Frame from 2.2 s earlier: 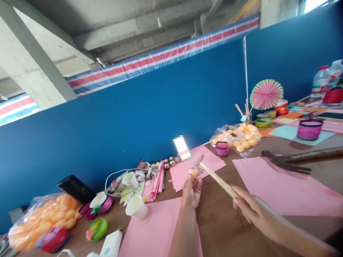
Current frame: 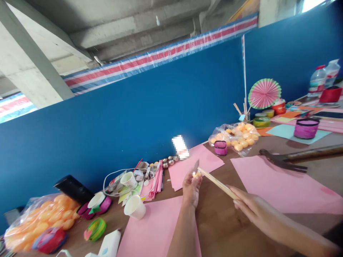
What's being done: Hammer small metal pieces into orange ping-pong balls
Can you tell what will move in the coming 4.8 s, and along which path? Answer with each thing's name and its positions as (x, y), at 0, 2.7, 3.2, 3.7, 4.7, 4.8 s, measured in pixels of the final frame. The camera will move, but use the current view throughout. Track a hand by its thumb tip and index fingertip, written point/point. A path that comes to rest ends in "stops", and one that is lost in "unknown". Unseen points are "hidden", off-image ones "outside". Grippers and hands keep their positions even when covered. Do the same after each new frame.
small hammer with light wooden handle: (216, 182) (332, 187) (250, 163) stops
orange ping-pong ball studded with metal pieces: (196, 174) (204, 186) (204, 183) (200, 180) (188, 171) (188, 171)
right hand: (199, 200)/(190, 190) (265, 180)/(252, 174) (251, 173)/(236, 168) (222, 169)/(212, 166) (168, 169)/(167, 172) (168, 169)/(168, 172)

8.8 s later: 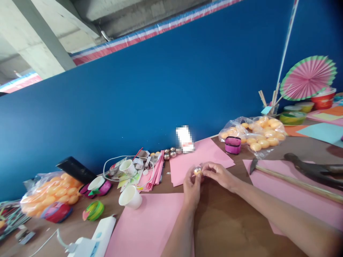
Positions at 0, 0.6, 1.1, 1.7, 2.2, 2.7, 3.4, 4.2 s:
right hand: (166, 172)/(166, 174) (166, 172)/(167, 175) (166, 172)/(166, 176) (167, 173)/(167, 177) (167, 173)/(166, 177) (167, 174)/(168, 176) (166, 172)/(166, 170) (165, 175)/(162, 169)

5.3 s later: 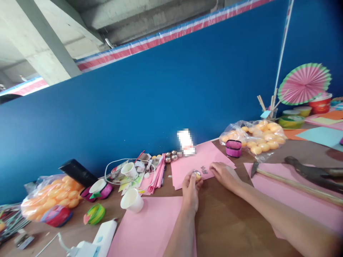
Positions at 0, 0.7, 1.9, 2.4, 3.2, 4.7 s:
left hand: (157, 174)/(157, 170) (157, 174)/(156, 169) (161, 176)/(158, 169) stops
right hand: (175, 170)/(174, 173) (170, 171)/(171, 175) (167, 175)/(167, 179) (167, 176)/(168, 180) (167, 177)/(168, 180) (167, 176)/(169, 177)

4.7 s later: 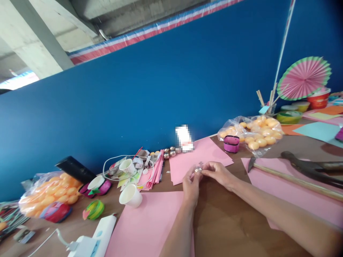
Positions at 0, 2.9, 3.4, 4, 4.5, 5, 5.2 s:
small hammer with light wooden handle: (287, 178) hidden (238, 196) (240, 193) (232, 196) (230, 189) (228, 193)
orange ping-pong ball studded with metal pieces: (198, 171) (207, 178) (206, 178) (206, 177) (202, 177) stops

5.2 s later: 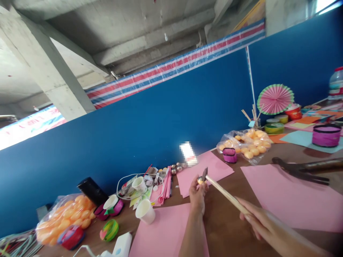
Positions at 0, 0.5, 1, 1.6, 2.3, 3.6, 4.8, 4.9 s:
right hand: (210, 215)/(199, 200) (215, 220)/(201, 210) (213, 217)/(200, 200) (210, 212)/(200, 199) (207, 212)/(198, 200) (207, 214)/(198, 199) (210, 216)/(201, 198) (209, 217)/(200, 201)

